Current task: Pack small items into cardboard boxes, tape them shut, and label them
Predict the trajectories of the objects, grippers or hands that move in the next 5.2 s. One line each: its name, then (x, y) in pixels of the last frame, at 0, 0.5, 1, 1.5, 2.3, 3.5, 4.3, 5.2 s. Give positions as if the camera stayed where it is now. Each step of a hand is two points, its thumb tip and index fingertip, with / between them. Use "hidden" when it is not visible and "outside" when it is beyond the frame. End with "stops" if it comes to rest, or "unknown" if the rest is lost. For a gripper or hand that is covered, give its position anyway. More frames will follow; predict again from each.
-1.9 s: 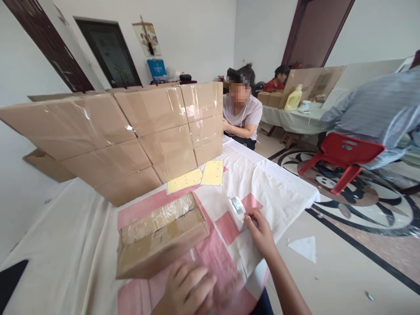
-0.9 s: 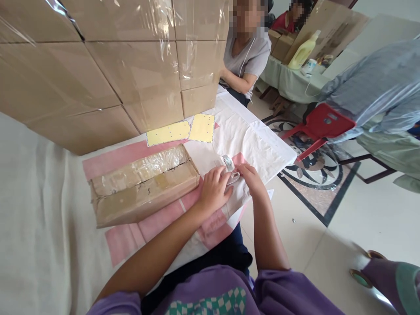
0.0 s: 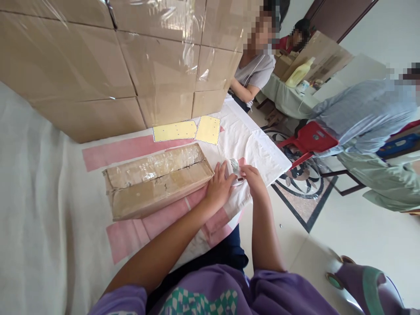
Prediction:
long taped cardboard box: (157, 180) (157, 180) (157, 180) (157, 180) (157, 180) (157, 180) (171, 179) (167, 180)
strip of clear tape: hidden hidden hidden (240, 181) (246, 193) (154, 219) (199, 157) (206, 162)
left hand: (231, 186)/(234, 178) (235, 185)/(234, 178) (237, 184)/(234, 178) (234, 184)/(235, 178) (243, 199)/(244, 195) (153, 228)/(152, 234) (205, 162)/(196, 166) (207, 165)/(198, 169)
right hand: (240, 167)/(241, 173) (245, 177)/(243, 180) (244, 184)/(243, 188) (241, 183)/(239, 189) (250, 198)/(242, 201) (218, 211)/(216, 213) (204, 157)/(195, 139) (203, 158)/(197, 141)

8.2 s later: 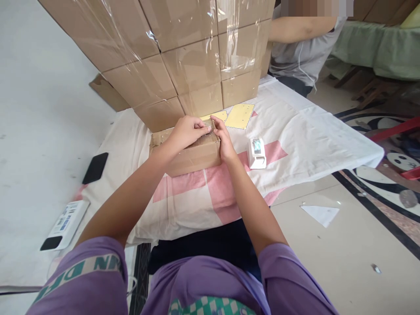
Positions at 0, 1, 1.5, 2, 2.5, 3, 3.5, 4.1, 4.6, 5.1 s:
long taped cardboard box: (189, 151) (191, 150) (184, 154) (275, 113) (284, 91) (291, 94) stops
cardboard box with printed flaps: hidden hidden hidden hidden hidden (129, 98) (130, 96) (117, 99) stops
left hand: (213, 130)/(206, 136) (208, 135)/(206, 128) (206, 123)/(204, 128) (144, 150)/(146, 153) (149, 150)/(150, 153) (140, 114)/(122, 112) (126, 115)/(130, 113) (118, 121)/(120, 119) stops
right hand: (214, 129)/(209, 117) (213, 131)/(209, 118) (197, 160)/(203, 125) (295, 110)/(329, 86) (271, 83)/(301, 66) (125, 120)/(127, 111) (124, 104)/(135, 98) (135, 95)/(143, 81) (142, 99)/(150, 93) (142, 99)/(147, 92)

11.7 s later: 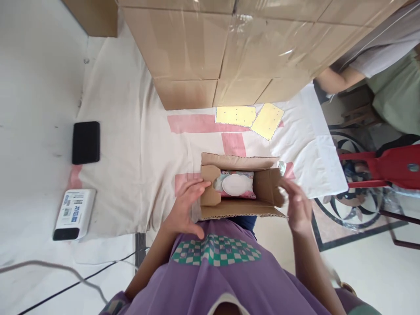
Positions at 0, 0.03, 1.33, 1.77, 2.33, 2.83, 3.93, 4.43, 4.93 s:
white tape dispenser: (282, 167) (282, 167) (282, 167) (282, 167) (285, 176) (284, 175) stops
cardboard box with printed flaps: (240, 186) (237, 187) (236, 182) (232, 186) (232, 186) (232, 186) (232, 186) (243, 184) (231, 176)
strip of clear tape: hidden hidden hidden hidden hidden (281, 188) (302, 221) (307, 221) (259, 183)
left hand: (204, 239)/(206, 189) (208, 236)/(207, 188) (222, 202)/(233, 186) (280, 209)/(297, 193) (276, 184)/(279, 163) (277, 182)/(277, 163) (299, 219)/(291, 222) (254, 206)/(256, 192) (237, 201)/(242, 178)

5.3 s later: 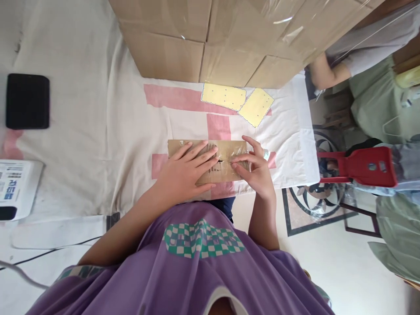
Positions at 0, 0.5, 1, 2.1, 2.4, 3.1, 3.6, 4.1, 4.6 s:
cardboard box with printed flaps: (210, 161) (210, 162) (210, 162) (240, 180) (340, 173) (318, 86) (315, 89) stops
left hand: (214, 183)/(222, 160) (213, 183)/(221, 162) (215, 182)/(219, 161) (186, 152)/(175, 133) (183, 146)/(175, 132) (184, 139)/(176, 129) (183, 139)/(176, 128) (184, 143)/(173, 127) (184, 150)/(174, 134)
right hand: (232, 164)/(232, 163) (231, 163)/(249, 133) (239, 150)/(243, 134) (258, 210)/(280, 185) (330, 203)/(378, 201) (304, 97)/(329, 95) (286, 140)/(290, 134) (219, 169)/(225, 156) (219, 174)/(226, 160)

